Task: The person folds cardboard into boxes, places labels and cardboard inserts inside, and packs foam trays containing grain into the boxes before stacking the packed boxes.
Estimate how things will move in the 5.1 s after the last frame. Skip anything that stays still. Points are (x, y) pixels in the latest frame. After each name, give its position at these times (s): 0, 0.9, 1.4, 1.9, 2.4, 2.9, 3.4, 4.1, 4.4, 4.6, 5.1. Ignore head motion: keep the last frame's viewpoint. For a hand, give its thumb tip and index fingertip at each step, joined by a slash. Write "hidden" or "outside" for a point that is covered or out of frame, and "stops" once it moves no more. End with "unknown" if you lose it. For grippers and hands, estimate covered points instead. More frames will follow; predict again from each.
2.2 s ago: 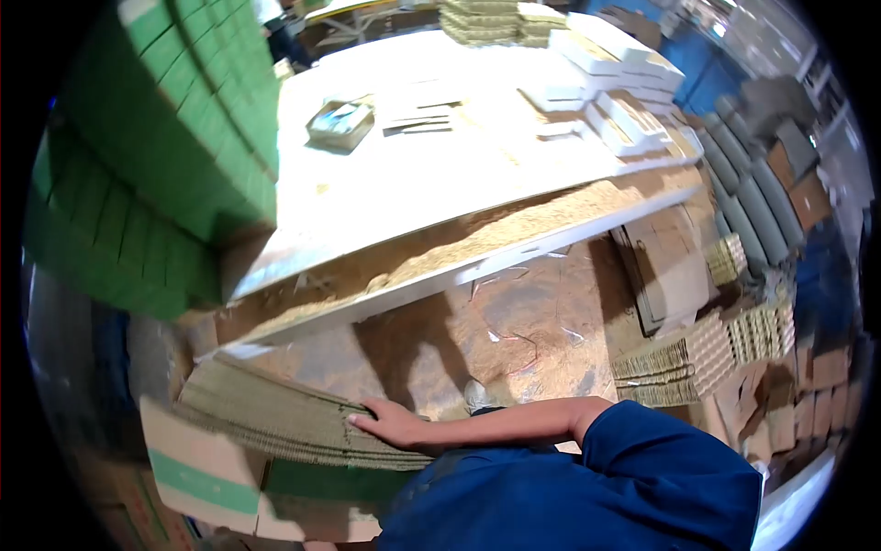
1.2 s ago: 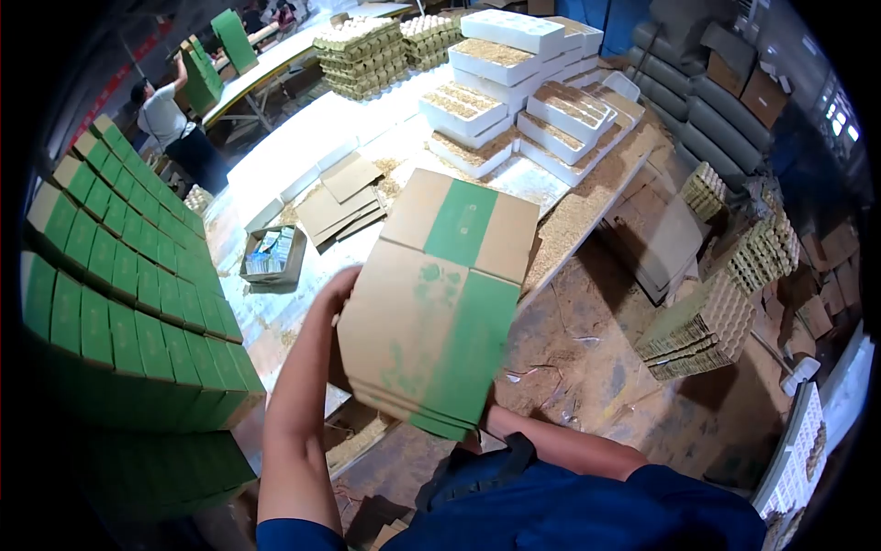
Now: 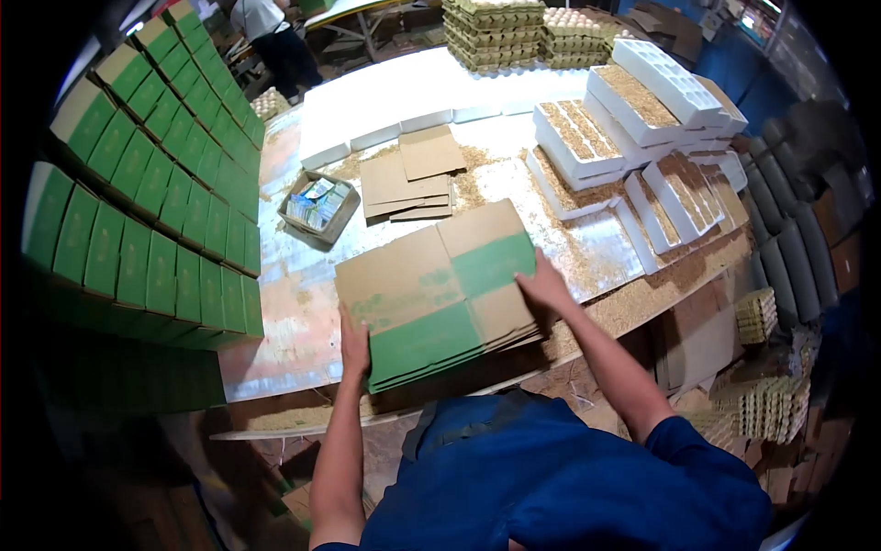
stack of flattened green and brown boxes: (438, 293) (460, 295) (547, 262) stops
green and brown cardboard box: (438, 289) (459, 292) (472, 281) (458, 285) (465, 300) (477, 296) (471, 288) (446, 292) (440, 280) (442, 278) (439, 289)
left hand: (366, 323)/(340, 303) (377, 320)/(361, 305) (395, 320)/(369, 303) (320, 320)/(327, 310) (337, 341)/(351, 333) (358, 347)/(367, 338) (336, 310)/(342, 287) (404, 376)/(400, 295) (407, 334)/(388, 302) (406, 305)/(363, 256) (404, 307)/(364, 260)
right hand: (516, 275)/(532, 249) (545, 283)/(535, 287) (556, 251)/(559, 228) (586, 200)/(580, 182) (563, 197)/(580, 176) (575, 212)/(585, 182) (592, 231)/(588, 179) (478, 238)/(506, 188) (484, 250)/(486, 224) (495, 241)/(493, 210) (494, 299)/(485, 277)

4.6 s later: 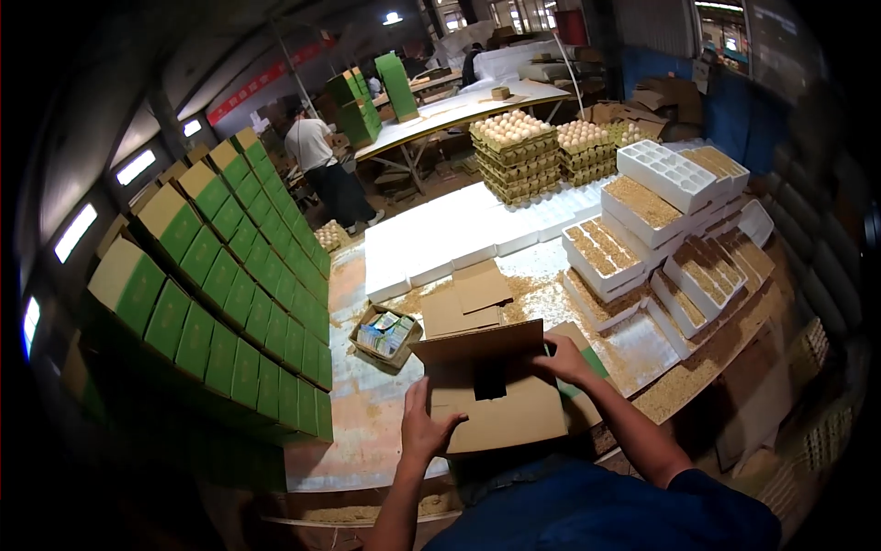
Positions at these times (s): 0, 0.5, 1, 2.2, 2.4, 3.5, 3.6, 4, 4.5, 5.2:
empty white foam tray with compartments: (666, 174) (666, 174) (666, 174) (666, 174) (666, 174) (664, 174) (663, 175) (701, 154) (688, 160) (686, 161)
left hand: (464, 414)/(430, 378) (463, 416)/(430, 381) (445, 408)/(435, 384) (442, 403)/(451, 402) (456, 414)/(452, 407) (437, 413)/(443, 422) (438, 414)/(444, 422) (443, 409)/(448, 417) (444, 408)/(446, 416) (450, 404)/(454, 402)
right hand: (532, 361)/(530, 336) (530, 405)/(522, 389) (551, 428)/(559, 371) (502, 326)/(522, 330) (518, 336)/(523, 311) (696, 175)/(698, 194) (694, 179)/(696, 195) (719, 161)/(725, 178) (720, 172)/(720, 190) (660, 216)/(663, 222)

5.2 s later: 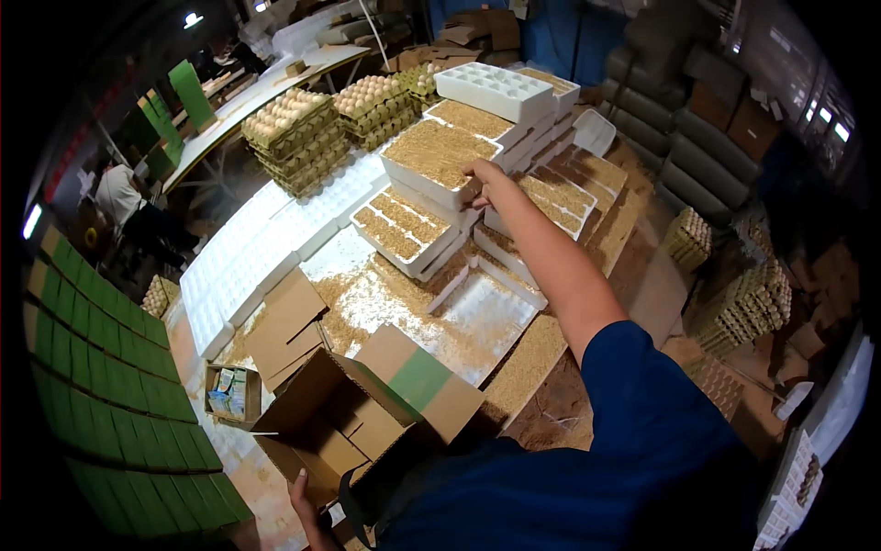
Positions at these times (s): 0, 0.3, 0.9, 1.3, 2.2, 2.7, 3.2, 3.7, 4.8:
green and brown cardboard box: (337, 424) (337, 423) (346, 421) (356, 433) (380, 434) (359, 417) (359, 416) (358, 433) (372, 420)
white foam tray filled with grain: (439, 157) (442, 158) (451, 210) (348, 353) (340, 423) (349, 407) (348, 425) stops
brown cardboard insert sheet: (292, 303) (292, 303) (292, 303) (292, 303) (292, 303) (292, 303) (292, 303) (292, 303) (297, 251)
left hand: (299, 470)/(305, 462) (299, 470)/(303, 461) (302, 470)/(299, 454) (299, 466)/(300, 452) (284, 459)/(304, 444) (282, 458)/(299, 443) (292, 461)/(301, 446) (295, 463)/(303, 458) (278, 463)/(284, 449)
right hand: (462, 167)/(470, 171) (460, 174)/(479, 179) (503, 219)/(495, 221) (414, 352)/(413, 343) (375, 437)/(362, 401) (387, 405)/(380, 396) (344, 418)/(339, 405) (329, 316)/(315, 296) (356, 244)/(355, 242)

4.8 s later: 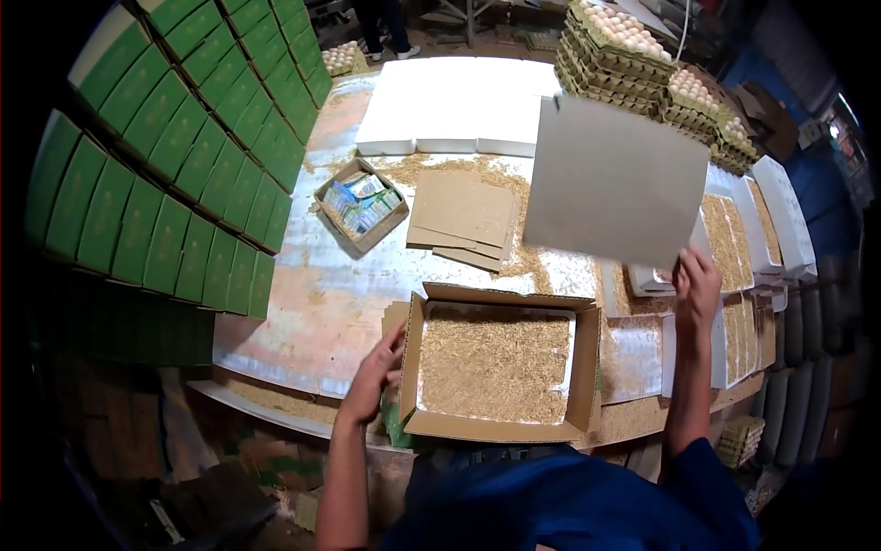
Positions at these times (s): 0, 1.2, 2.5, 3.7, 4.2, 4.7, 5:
brown cardboard insert sheet: (615, 182) (496, 373) stops
colorful QR code label: hidden (339, 211) (465, 340) (493, 351) stops
colorful QR code label: hidden hidden hidden (476, 352) (499, 343) (483, 280) (429, 197)
small bunch of printed labels: hidden hidden (448, 316) (331, 211) (333, 214) (360, 218) (357, 222)
left hand: (395, 352)/(401, 331) (352, 220)/(348, 221) (420, 337)/(423, 330) (351, 218)/(345, 223) (329, 224)/(331, 218) (349, 224)/(349, 215) (377, 263)/(376, 250)
right hand: (684, 251)/(676, 243) (598, 391)/(601, 385) (502, 342)/(502, 339) (538, 379)/(544, 354) (523, 354)/(526, 338) (504, 305)/(510, 296) (448, 215)/(452, 208)

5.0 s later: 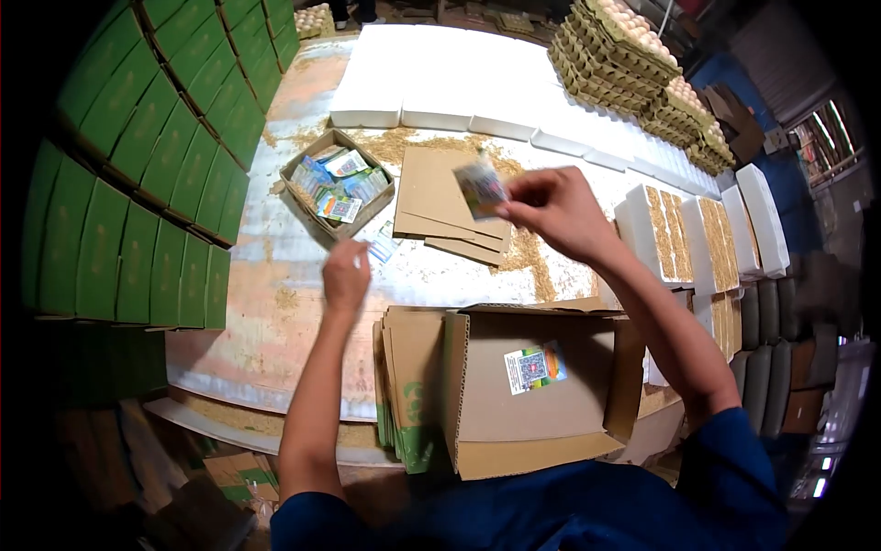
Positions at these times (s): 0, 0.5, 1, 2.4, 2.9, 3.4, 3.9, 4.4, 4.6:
green and brown cardboard box: (540, 388) (540, 388) (540, 388) (543, 377) (544, 377) (534, 365) (550, 379) (542, 371) (517, 368)
small cardboard box of labels: (337, 185) (337, 185) (338, 182) (379, 250) stops
colorful QR code label: (480, 187) (352, 179) (343, 164) hidden hidden hidden hidden hidden hidden
pale blue printed label: (381, 245) (390, 246) (350, 198) hidden hidden hidden hidden hidden hidden
pile of brown cardboard sheets: (449, 204) (449, 204) (451, 203) (477, 201) stops
left hand: (364, 258)/(364, 242) (379, 253)/(380, 248) (339, 208)/(331, 190) (357, 311)/(358, 301) (483, 374)/(460, 332) (488, 376)/(483, 333) (587, 394)/(607, 374) (546, 362)/(558, 355) (462, 375)/(445, 345)
right hand: (502, 213)/(501, 203) (357, 190)/(373, 185) (436, 211)/(435, 209) (659, 361)/(633, 347) (654, 367)/(612, 347) (633, 348)/(591, 334) (634, 369)/(608, 341) (570, 374)/(594, 333) (564, 376)/(592, 337)

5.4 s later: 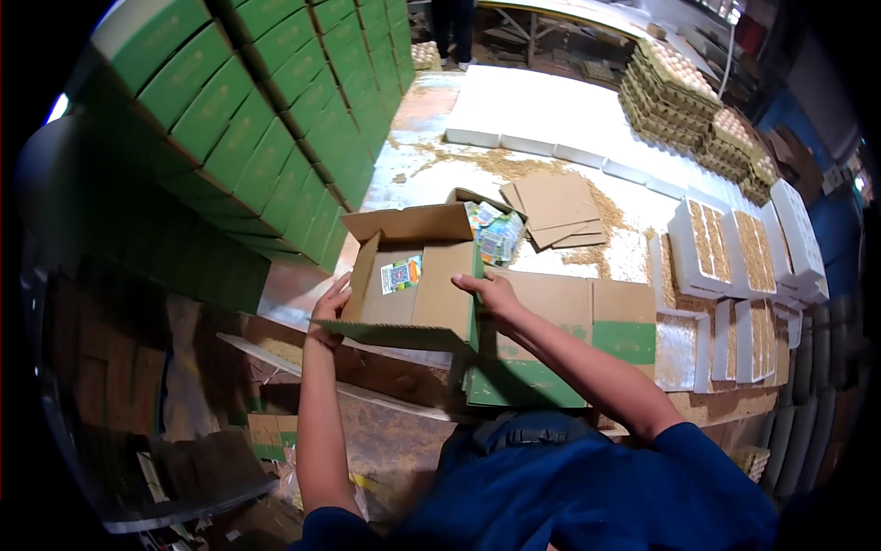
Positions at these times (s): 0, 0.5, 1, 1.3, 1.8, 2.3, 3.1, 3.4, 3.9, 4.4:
green and brown cardboard box: (409, 280) (396, 296) stops
green and brown cardboard box: (564, 336) (564, 336) (561, 336) (564, 337) (614, 343) (634, 373) (626, 364) (622, 349) (612, 337) (627, 338)
left hand: (347, 289)/(354, 275) (321, 311)/(345, 303) (476, 368)/(464, 347) (488, 374)/(469, 352) (509, 392)/(497, 382) (481, 392)/(494, 378) (551, 393)/(544, 368) (572, 344)/(574, 302) (605, 410)/(605, 373) (597, 368)/(556, 312)
right hand: (458, 280)/(461, 276) (436, 311)/(448, 299) (645, 345)/(656, 331) (638, 349)/(651, 328) (707, 319)/(715, 298) (713, 327)/(712, 314) (710, 333)/(713, 293) (682, 322)/(694, 278) (645, 314)/(648, 287) (698, 292)/(695, 267)

